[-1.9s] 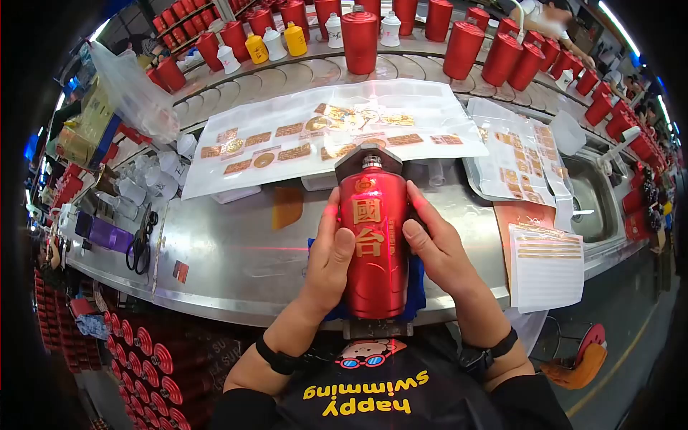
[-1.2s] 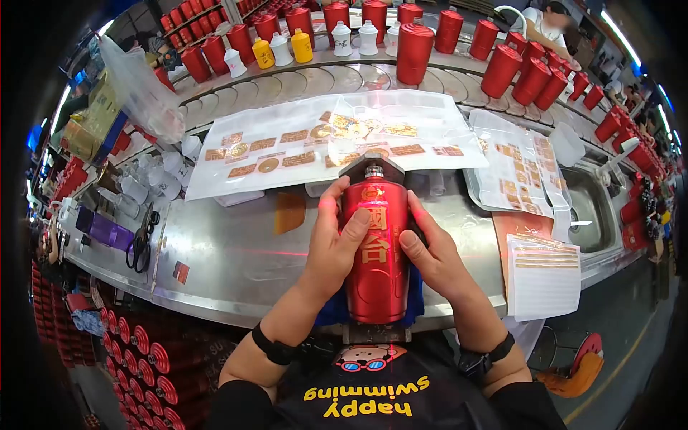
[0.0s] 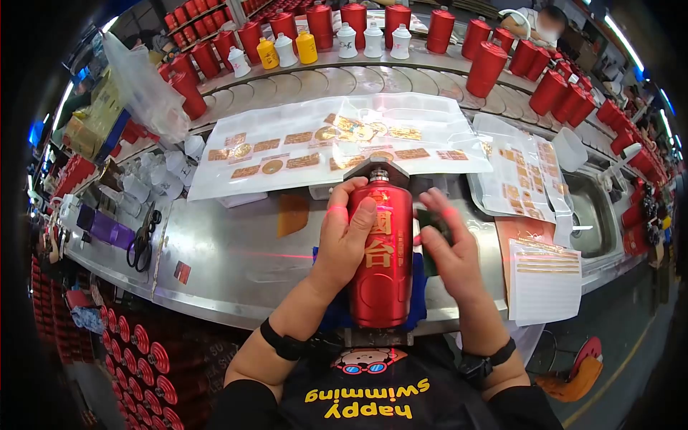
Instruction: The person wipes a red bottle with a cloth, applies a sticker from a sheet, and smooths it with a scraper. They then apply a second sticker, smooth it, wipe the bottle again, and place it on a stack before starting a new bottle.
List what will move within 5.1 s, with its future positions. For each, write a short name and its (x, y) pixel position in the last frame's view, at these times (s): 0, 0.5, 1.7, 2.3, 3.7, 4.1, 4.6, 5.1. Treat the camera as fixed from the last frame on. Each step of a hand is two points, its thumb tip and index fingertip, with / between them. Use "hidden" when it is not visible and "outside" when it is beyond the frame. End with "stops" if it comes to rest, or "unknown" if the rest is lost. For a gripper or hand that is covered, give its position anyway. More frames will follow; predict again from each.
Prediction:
dark green scraper: (432, 239) (440, 224) (430, 212) (424, 209) (415, 209) (420, 198) (421, 221) hidden
small grey wiping cloth: hidden hidden (342, 176) (346, 164) (339, 185) (349, 193) (364, 203) (379, 215)
left hand: (369, 199)/(365, 183) (367, 202)/(365, 182) (359, 199)/(363, 185) (368, 200)/(373, 186) (366, 218)/(356, 190) (367, 219)/(354, 189) (371, 222)/(354, 188) (386, 254)/(395, 214)
right hand: (427, 226)/(431, 192) (434, 210)/(429, 189) (424, 199)/(413, 180) (418, 194)/(407, 174) (391, 208)/(398, 200) (397, 207)/(407, 175) (396, 229)/(411, 186) (405, 229)/(412, 194)

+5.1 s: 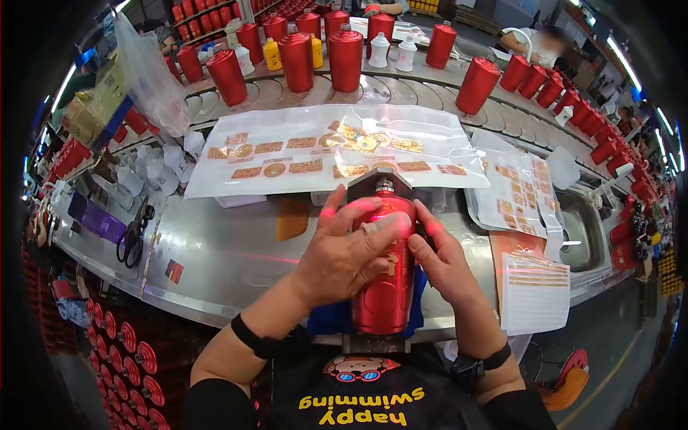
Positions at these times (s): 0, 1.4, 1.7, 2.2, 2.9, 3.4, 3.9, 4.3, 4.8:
dark green scraper: hidden (405, 240) (426, 216) (393, 340) (446, 265) (477, 273) hidden hidden hidden
small grey wiping cloth: (387, 225) (367, 277) (341, 267) (338, 273) (401, 220) (391, 202) (382, 185) (349, 213) (307, 174)
left hand: (392, 262)/(402, 225) (387, 340)/(383, 282) (378, 326)/(359, 263) (379, 324)/(350, 260) (398, 279)/(409, 232) (390, 221)/(396, 188) (386, 237)/(388, 191) (367, 268)/(365, 217) (330, 215)/(322, 186)
right hand: (409, 239)/(414, 205) (410, 249)/(408, 230) (408, 240)/(409, 224) (403, 323)/(399, 304) (448, 258)/(448, 252) (483, 266)/(483, 259) (478, 191)/(462, 168) (451, 149)/(430, 142) (462, 143)/(453, 141)

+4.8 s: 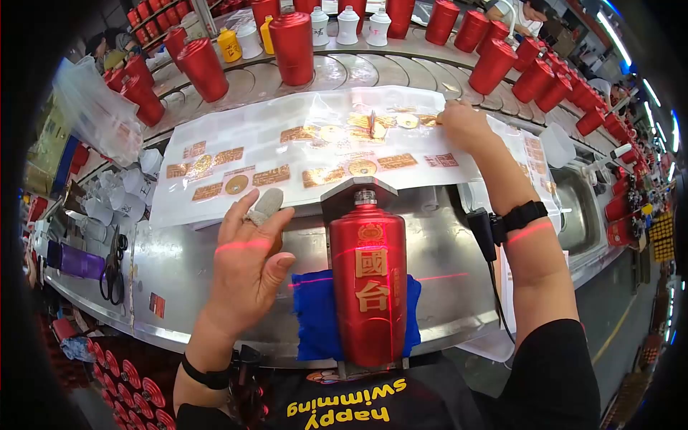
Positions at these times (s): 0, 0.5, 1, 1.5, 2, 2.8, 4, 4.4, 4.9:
dark green scraper: hidden hidden hidden hidden (484, 335) (447, 330) (439, 320) stops
gold medallion strip sticker: (406, 120) (420, 119) (456, 111) (492, 417) outside (370, 390) (374, 367) (374, 364) (369, 379)
small grey wiping cloth: (265, 205) (262, 215) (246, 193) hidden hidden hidden (308, 311) (311, 305) hidden
left hand: (300, 258)/(288, 212) (296, 259)/(281, 222) (284, 238)/(270, 194) (437, 216)/(451, 191) (343, 347)/(358, 328) (314, 341)/(321, 324) (327, 327)/(333, 315) (331, 324)/(328, 312) (349, 352)/(324, 300)
right hand: (451, 127)/(440, 124) (445, 118)/(458, 128) (454, 86)/(457, 83) (456, 249)/(453, 173) (443, 346)/(449, 336) (413, 336)/(421, 328) (407, 324)/(414, 318) stops

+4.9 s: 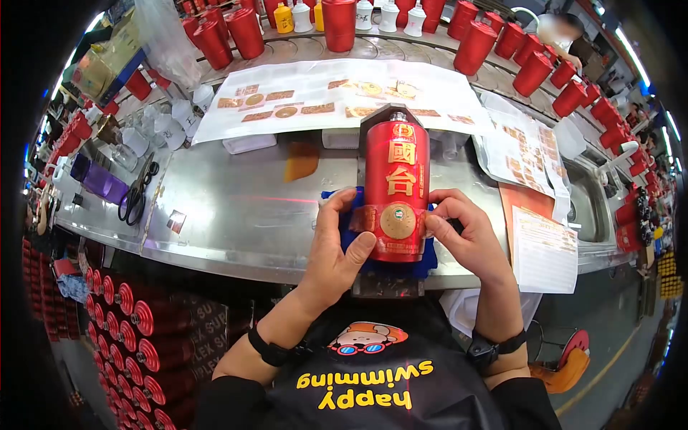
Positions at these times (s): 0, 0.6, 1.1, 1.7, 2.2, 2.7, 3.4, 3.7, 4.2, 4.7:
left hand: (372, 236)/(353, 195) (366, 232)/(358, 197) (380, 225)/(360, 189) stops

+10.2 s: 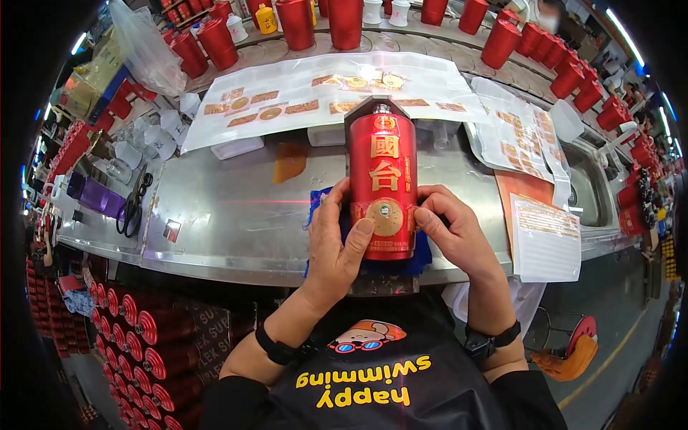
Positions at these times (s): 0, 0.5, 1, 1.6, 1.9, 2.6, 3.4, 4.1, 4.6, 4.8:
dark green scraper: (443, 220) (443, 219) (445, 219) (449, 219) (450, 219) (451, 218) (449, 215) (438, 200) (419, 184) (415, 184)
left hand: (369, 221)/(348, 182) (370, 226)/(346, 182) (403, 265)/(366, 178) (400, 266)/(360, 183) (387, 267)/(348, 186) (391, 211)/(349, 161) (380, 197)/(350, 157) (369, 196)/(349, 160) (374, 199)/(348, 160) (374, 200)/(346, 160)
right hand: (414, 213)/(419, 221) (415, 214)/(419, 220) (422, 211)/(420, 219) (421, 220)/(425, 217) (421, 220)/(425, 218) (422, 215)/(428, 216) (419, 220)/(426, 218) (405, 222)/(413, 217) (387, 224)/(389, 215) (384, 222)/(387, 213)

